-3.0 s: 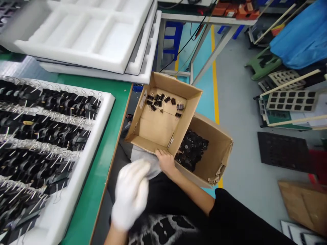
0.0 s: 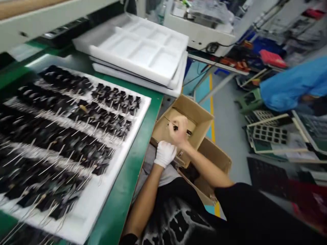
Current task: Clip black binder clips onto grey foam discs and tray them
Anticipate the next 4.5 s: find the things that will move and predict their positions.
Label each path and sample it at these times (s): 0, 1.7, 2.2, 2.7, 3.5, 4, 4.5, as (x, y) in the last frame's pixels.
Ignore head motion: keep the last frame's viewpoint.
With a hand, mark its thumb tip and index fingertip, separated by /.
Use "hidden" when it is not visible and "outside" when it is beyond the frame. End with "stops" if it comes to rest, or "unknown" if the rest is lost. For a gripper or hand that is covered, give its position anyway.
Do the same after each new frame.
small bunch of black binder clips: hidden (185, 136) (185, 136) (183, 138) (181, 139) (180, 141) (178, 148)
black binder clip: hidden (166, 123) (166, 123) (166, 123) hidden hidden outside

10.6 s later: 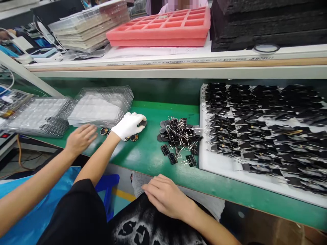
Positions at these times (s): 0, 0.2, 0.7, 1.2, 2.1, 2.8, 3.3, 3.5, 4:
round part with grey foam disc: hidden (141, 124) (142, 123) (146, 128) (149, 139) (187, 181) (175, 179) (178, 179) (189, 186)
black binder clip: (165, 150) (165, 150) (165, 150) (165, 150) (165, 150) (164, 150) (172, 162) (175, 168) (179, 176)
right hand: (147, 191)/(143, 189) (156, 193)/(151, 191) (162, 190)/(156, 189) (163, 174)/(158, 168) (161, 173)/(158, 164) (188, 183)/(183, 178) (176, 179)/(173, 173) (176, 183)/(174, 177) (189, 188)/(185, 182)

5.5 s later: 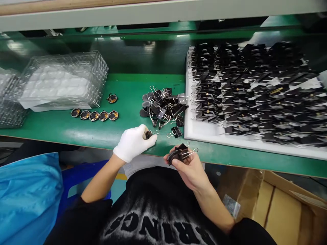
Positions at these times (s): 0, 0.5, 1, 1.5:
round part with grey foam disc: (175, 157) (168, 150) (174, 153) (183, 151)
black binder clip: (183, 151) (178, 147) (185, 149) (193, 148)
black binder clip: (149, 135) (162, 145) (166, 149) (173, 154)
left hand: (153, 135)/(146, 136) (153, 145)/(157, 139) (162, 157)/(154, 158) (165, 157)/(158, 160)
right hand: (172, 159)/(173, 150) (166, 152)/(163, 142) (172, 156)/(170, 147) (182, 149)/(182, 147)

